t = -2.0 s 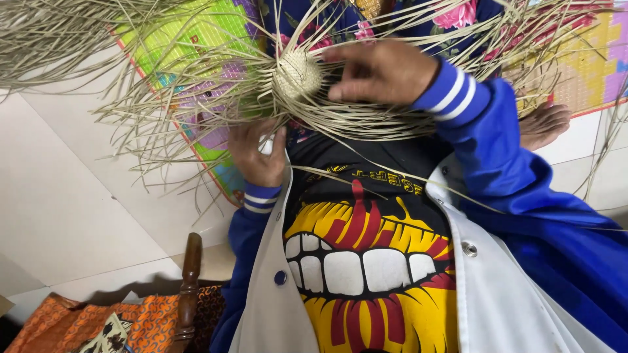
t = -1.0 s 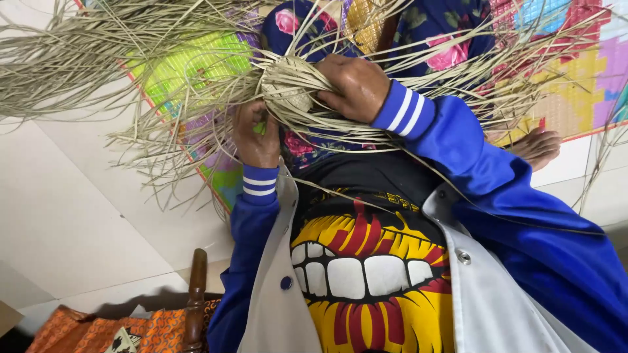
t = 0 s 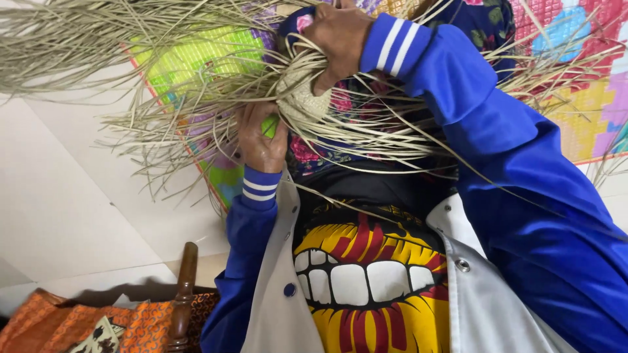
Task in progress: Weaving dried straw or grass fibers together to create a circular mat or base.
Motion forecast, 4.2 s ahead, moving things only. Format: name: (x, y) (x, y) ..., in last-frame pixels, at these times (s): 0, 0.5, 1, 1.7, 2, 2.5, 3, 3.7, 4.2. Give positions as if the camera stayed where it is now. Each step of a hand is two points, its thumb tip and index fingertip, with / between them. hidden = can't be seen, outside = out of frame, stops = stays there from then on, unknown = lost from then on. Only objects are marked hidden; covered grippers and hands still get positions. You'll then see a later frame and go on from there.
round woven straw piece with long loose strands: (302, 93) (319, 97) (320, 90) (319, 97) (319, 97) (316, 96) (318, 98) (323, 83) (324, 83)
left hand: (289, 118)/(280, 115) (290, 120)/(283, 112) (295, 118)/(287, 113) (292, 124)/(290, 123) (291, 119)/(292, 121) (286, 115)/(287, 114) (288, 116)/(287, 117) (292, 129)/(293, 123) (306, 123)/(297, 115)
right hand: (323, 96)/(312, 61) (336, 104)/(328, 83) (334, 95)/(341, 67) (330, 112)/(337, 75) (330, 109)/(337, 91) (329, 104)/(339, 76) (336, 105)/(325, 96) (338, 91)/(343, 72) (335, 89)/(350, 64)

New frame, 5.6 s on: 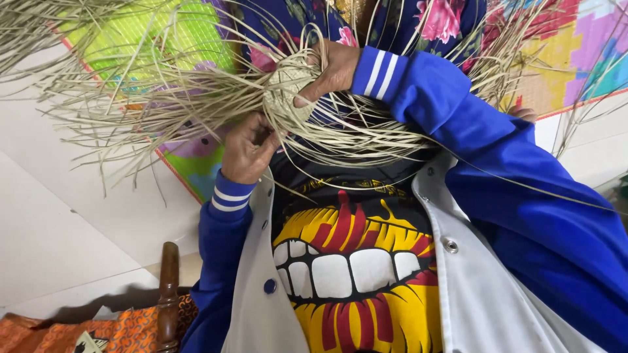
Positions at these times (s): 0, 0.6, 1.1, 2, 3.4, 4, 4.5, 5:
round woven straw piece with long loose strands: (291, 93) (292, 94) (292, 100) (287, 99) (286, 92) (278, 103) (275, 102) (282, 103)
left hand: (285, 135)/(279, 133) (284, 134)/(282, 129) (279, 133)/(280, 126) (281, 136)/(281, 122) (276, 111)/(263, 89) (272, 122)/(255, 104) (272, 119)/(265, 103) (276, 125)/(266, 114)
right hand: (302, 106)/(288, 91) (302, 105)/(313, 70) (306, 101)/(302, 95) (301, 106)/(290, 95) (299, 66)/(299, 52) (318, 97)/(317, 96) (309, 99)/(303, 97) (310, 96)/(293, 66)

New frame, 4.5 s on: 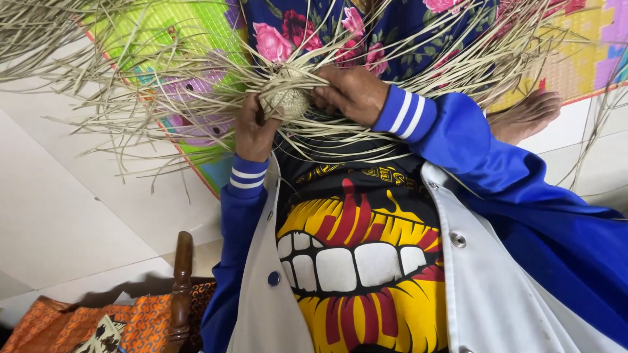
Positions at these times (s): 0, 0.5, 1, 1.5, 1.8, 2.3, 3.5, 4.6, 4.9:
round woven straw piece with long loose strands: (286, 95) (293, 95) (283, 88) (298, 76) (302, 75) (306, 74) (298, 79) (298, 75) (301, 66)
left hand: (282, 112)/(276, 96) (287, 118)/(277, 106) (277, 114)/(268, 92) (289, 105)/(279, 81) (264, 126)/(249, 97) (247, 90)/(240, 98) (268, 90)/(265, 90) (252, 63)/(245, 65) (274, 59)/(277, 58)
right hand: (320, 92)/(314, 90) (320, 88)/(303, 58) (321, 104)/(306, 61) (315, 81)/(306, 64) (316, 82)/(307, 74) (322, 78)/(321, 70) (305, 84)/(306, 72) (309, 80)/(302, 65) (311, 77)/(310, 68)

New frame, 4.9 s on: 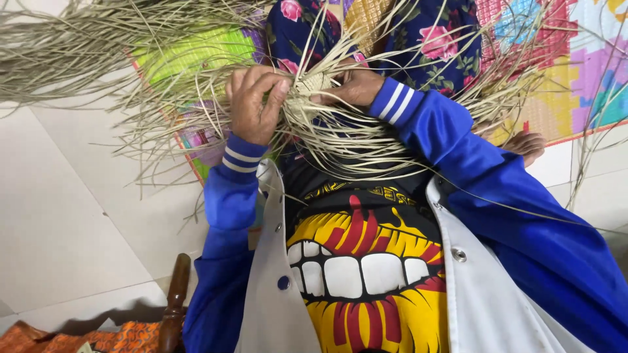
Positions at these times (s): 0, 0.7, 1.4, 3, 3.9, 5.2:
round woven straw piece with long loose strands: (309, 91) (313, 82) (300, 86) (293, 101) (300, 91) (280, 99)
left hand: (288, 83)/(289, 83) (260, 63)/(257, 55) (288, 82)/(284, 64) (164, 140)/(108, 105) (302, 111)/(280, 67) (269, 95)/(268, 77)
right hand: (317, 101)/(316, 94) (330, 82)/(326, 63) (302, 123)/(313, 64) (304, 107)/(304, 18) (309, 120)/(313, 114) (282, 98)/(273, 96)

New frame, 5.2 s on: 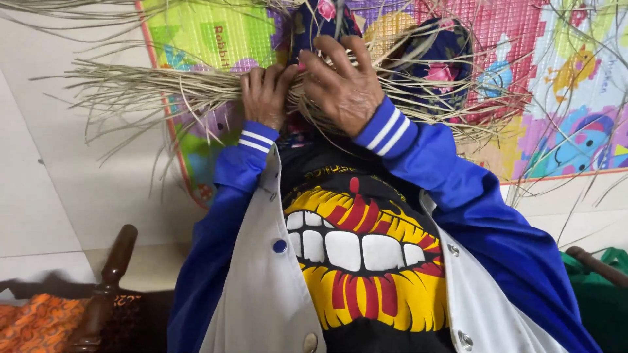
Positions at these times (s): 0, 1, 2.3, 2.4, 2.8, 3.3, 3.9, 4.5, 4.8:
round woven straw piece with long loose strands: (304, 86) (307, 79) (304, 77) (304, 71) (305, 72) (299, 68) (302, 75) stops
left hand: (283, 82)/(294, 64) (298, 83)/(288, 85) (298, 80)/(294, 76) (296, 80)/(291, 69) (297, 81)/(295, 69) (292, 79)/(284, 73) (298, 86)/(282, 65) (297, 81)/(295, 77) (299, 83)/(298, 82)
right hand: (317, 84)/(311, 79) (311, 105)/(310, 89) (328, 68)/(320, 65) (317, 85)/(311, 74) (306, 79)/(303, 65) (300, 83)/(291, 64) (301, 90)/(304, 85) (310, 68)/(318, 52) (306, 73)/(313, 71)

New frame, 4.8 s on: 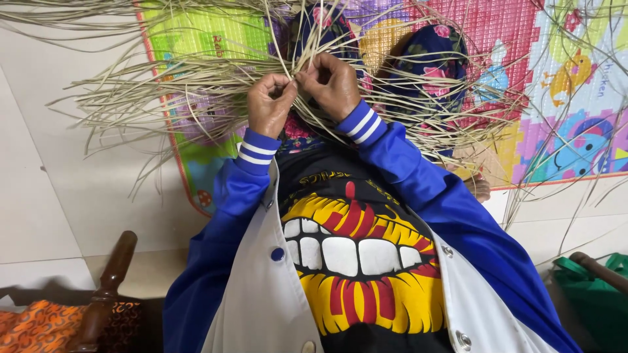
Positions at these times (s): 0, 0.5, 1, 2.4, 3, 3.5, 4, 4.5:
round woven straw piece with long loose strands: (302, 78) (309, 77) (318, 89) (314, 83) (318, 84) (317, 87) stops
left hand: (295, 86)/(293, 86) (296, 77)/(296, 81) (302, 91)/(297, 91) (306, 90)/(307, 91) (309, 93)/(306, 96) (307, 93)/(308, 95) (306, 88)/(308, 93) (303, 97)/(306, 93)
right hand: (301, 77)/(308, 75) (276, 128)/(278, 132) (240, 202)/(226, 187) (316, 92)/(317, 91) (319, 93)/(327, 94) (309, 93)/(320, 88) (304, 123)/(312, 122) (313, 102)/(315, 81)

